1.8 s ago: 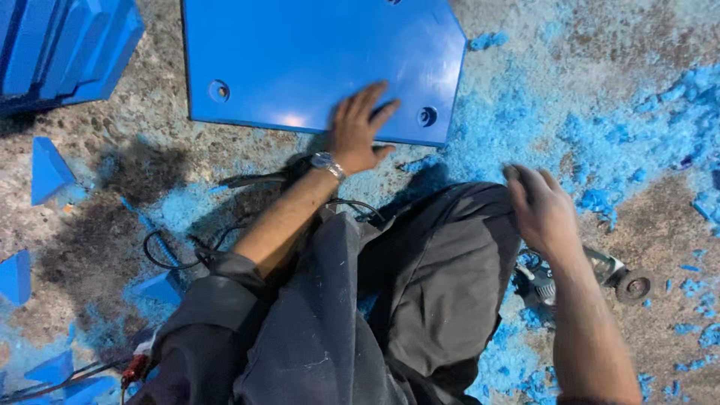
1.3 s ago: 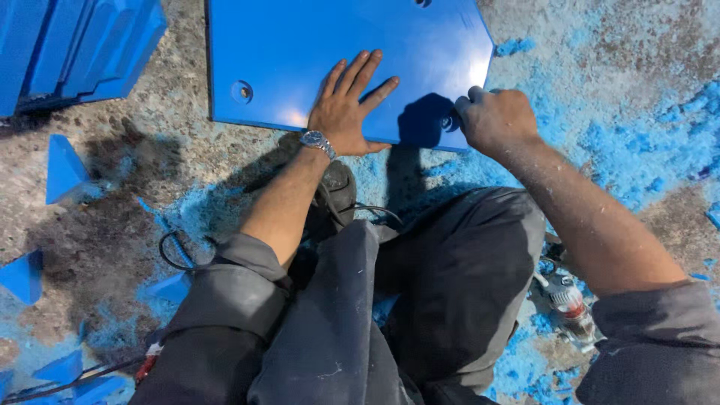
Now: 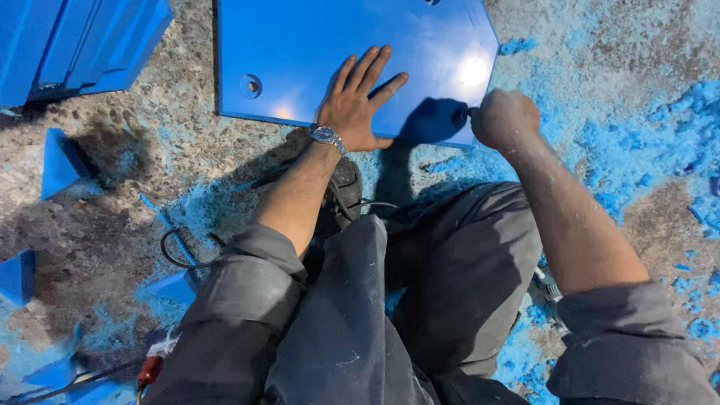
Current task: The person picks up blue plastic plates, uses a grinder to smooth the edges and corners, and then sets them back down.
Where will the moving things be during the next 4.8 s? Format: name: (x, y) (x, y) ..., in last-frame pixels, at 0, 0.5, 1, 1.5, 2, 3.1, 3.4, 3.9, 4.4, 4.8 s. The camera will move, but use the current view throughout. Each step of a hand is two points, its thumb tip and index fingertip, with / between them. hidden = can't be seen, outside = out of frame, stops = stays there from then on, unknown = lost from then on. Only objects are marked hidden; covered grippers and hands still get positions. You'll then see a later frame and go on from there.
blue plastic plate with four holes: (354, 54) (353, 54) (400, 79) (398, 67) stops
small hand deburring tool: (477, 113) (452, 144) (515, 137) (482, 14) (486, 14) (486, 14) (489, 37) (484, 14) (469, 7) (456, 1)
left hand: (393, 147)/(408, 73) (260, 59)/(208, 33) (324, 103)/(277, 76) (379, 173)/(404, 101) (380, 171)/(406, 101) (385, 175)/(407, 100) (392, 173)/(408, 97) (370, 163)/(398, 115) (384, 171)/(401, 107) (360, 126)/(410, 104)
right hand: (474, 112)/(490, 115) (450, 160)/(453, 124) (489, 150)/(500, 151) (484, 18)/(490, 3) (491, 11)/(497, 1) (488, 19)/(494, 6) (489, 40)/(500, 41) (492, 17)/(498, 8) (486, 47)/(499, 47) (474, 24)/(493, 7)

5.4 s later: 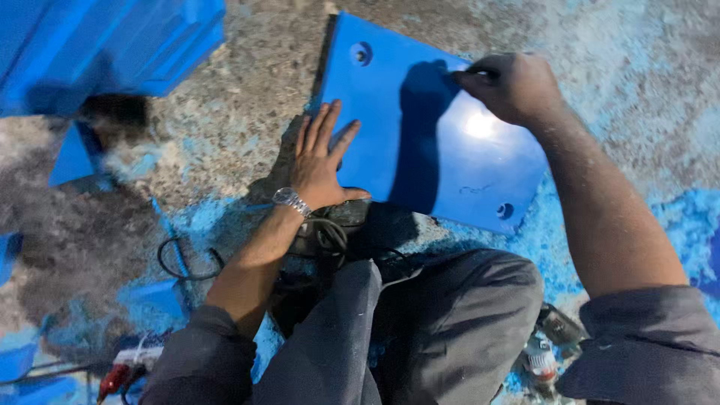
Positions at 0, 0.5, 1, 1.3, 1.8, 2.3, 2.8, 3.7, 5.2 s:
blue plastic plate with four holes: (425, 126) (404, 125) (397, 126) stops
small hand deburring tool: (481, 74) (367, 36) (366, 42) (364, 34) hidden hidden hidden (348, 156) (357, 160)
left hand: (366, 200)/(360, 124) (334, 190)/(313, 134) (336, 192)/(309, 134) (333, 191)/(308, 138) (328, 183)/(315, 141) (337, 191)/(313, 141) (328, 188)/(313, 148) (335, 194)/(308, 138) (342, 191)/(305, 124)
right hand: (462, 81)/(474, 72) (374, 33)/(369, 30) (384, 40)/(381, 32) (377, 30)/(375, 27) (371, 80)/(370, 67) (371, 36)/(376, 22) (351, 65)/(356, 50) (349, 166)/(345, 153) (349, 170)/(358, 163)

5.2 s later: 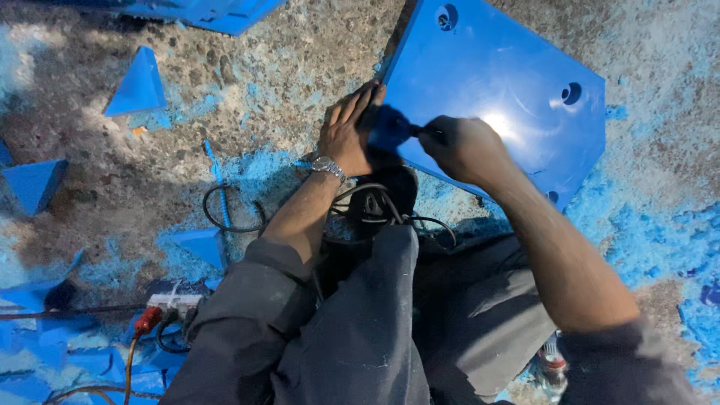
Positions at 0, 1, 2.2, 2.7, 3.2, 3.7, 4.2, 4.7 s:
blue plastic plate with four holes: (486, 101) (528, 122) (505, 111) (562, 133) (602, 118) (632, 91) (598, 99) (622, 83)
small hand deburring tool: (431, 133) hidden (539, 194) (629, 202) outside (489, 279) (477, 304) (477, 304)
left hand: (396, 164)/(375, 88) (403, 137)/(390, 90) (418, 158)/(416, 113) (454, 149)/(453, 87) (591, 145)/(634, 108) (613, 83)/(652, 42) (568, 77)/(610, 35) (590, 86)/(643, 45)
right hand: (423, 141)/(428, 136) (630, 319)/(619, 299) (525, 201)/(544, 209) (600, 210)/(618, 224) outside (493, 281)/(495, 283) (562, 306)/(557, 306) (589, 275)/(577, 273)

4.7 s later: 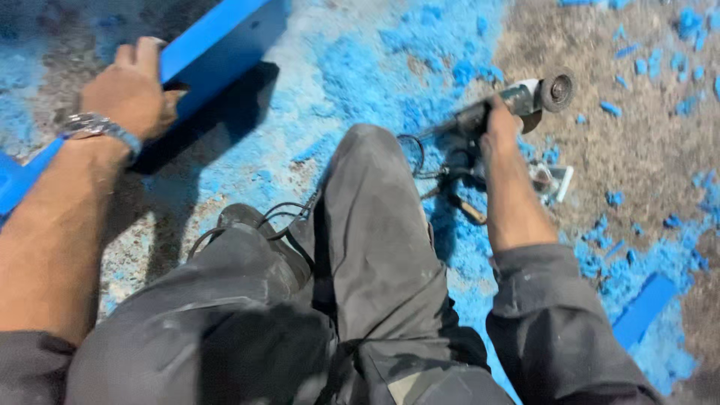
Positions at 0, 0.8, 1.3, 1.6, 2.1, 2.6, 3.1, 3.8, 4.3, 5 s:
blue plastic plate with four holes: (158, 84) (128, 107) (115, 166) (107, 182) (149, 168) (150, 180) (165, 185) (190, 171) (169, 148) (167, 143)
green and silver angle grinder: (501, 108) outside (284, 82) (209, 23) (183, 32) (181, 27) (167, 22) (219, 163) (200, 188) (241, 154)
left hand: (181, 93)/(154, 46) (168, 91)/(132, 43) (185, 132)/(153, 91) (187, 148)/(164, 123) (230, 159)/(203, 143) (227, 151)/(198, 133) (236, 146)/(207, 135) (232, 167)/(204, 139) (160, 182)/(109, 176) (146, 183)/(90, 195)
right hand: (495, 93)/(498, 99) outside (262, 112)/(265, 85) (187, 49)/(184, 37) (179, 59)/(188, 39) (189, 57)/(191, 36) (181, 67)/(191, 32) (309, 169)/(320, 120) (352, 171)/(371, 126) (328, 169)/(350, 120)

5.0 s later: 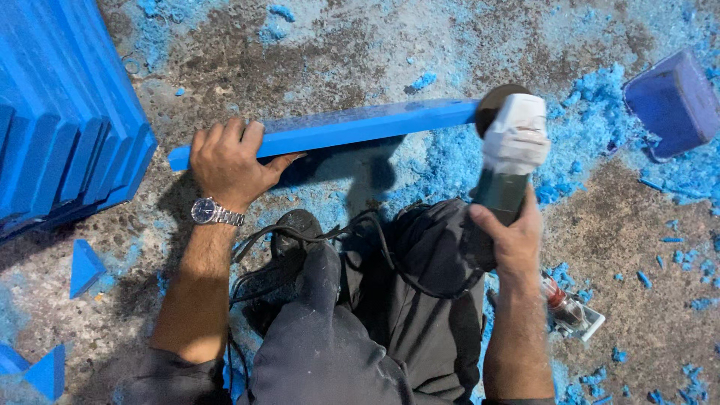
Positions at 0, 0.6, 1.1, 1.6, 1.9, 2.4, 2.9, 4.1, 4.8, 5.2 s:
blue plastic plate with four holes: (338, 129) (337, 128) (337, 130) (341, 136) (359, 141) (392, 135) (396, 136) (389, 135) stops
green and silver angle grinder: (504, 182) (506, 190) (500, 187) (438, 196) (519, 210) (455, 186) (438, 198) (300, 220) (307, 223) (376, 228)
left hand: (306, 154)/(255, 144) (307, 154)/(256, 140) (310, 151)/(259, 134) (304, 156)/(252, 136) (261, 164)/(213, 137) (313, 163)/(273, 144) (315, 160)/(277, 147) (293, 163)/(259, 140) (288, 161)/(266, 145) (309, 163)/(273, 149)
right hand: (470, 207)/(498, 176) (470, 217)/(496, 182) (484, 205)/(497, 176) (422, 225)/(445, 187) (511, 233)/(510, 204) (446, 201)/(453, 175) (423, 214)/(437, 184) (289, 249)/(306, 200) (299, 252)/(311, 205) (365, 265)/(383, 218)

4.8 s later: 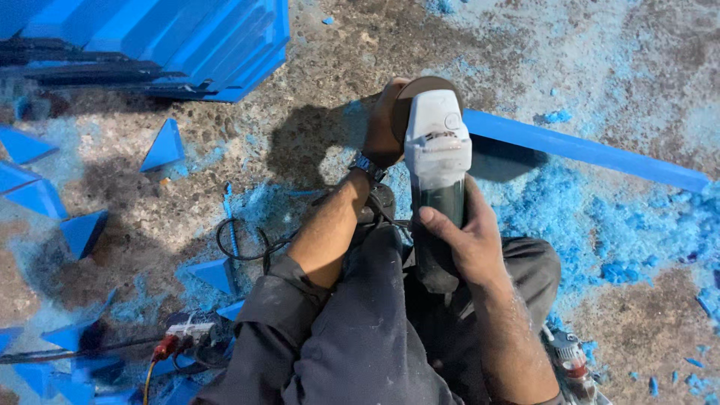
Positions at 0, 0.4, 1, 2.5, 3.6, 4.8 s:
blue plastic plate with four holes: (551, 143) (548, 144) (548, 144) (555, 154) (628, 72) (626, 208)
green and silver angle grinder: (439, 189) (502, 225) (488, 211) (636, 347) (609, 359) outside
left hand: (429, 118)/(417, 91) (443, 129)/(419, 98) (440, 130)/(419, 99) (503, 158)/(526, 133) (575, 36)/(571, 37) (567, 213)/(564, 180)
right hand: (425, 214)/(444, 173) (484, 255)/(504, 217) (488, 229)/(487, 196) (650, 359)/(626, 326) (614, 377)/(595, 335) outside/(672, 371)

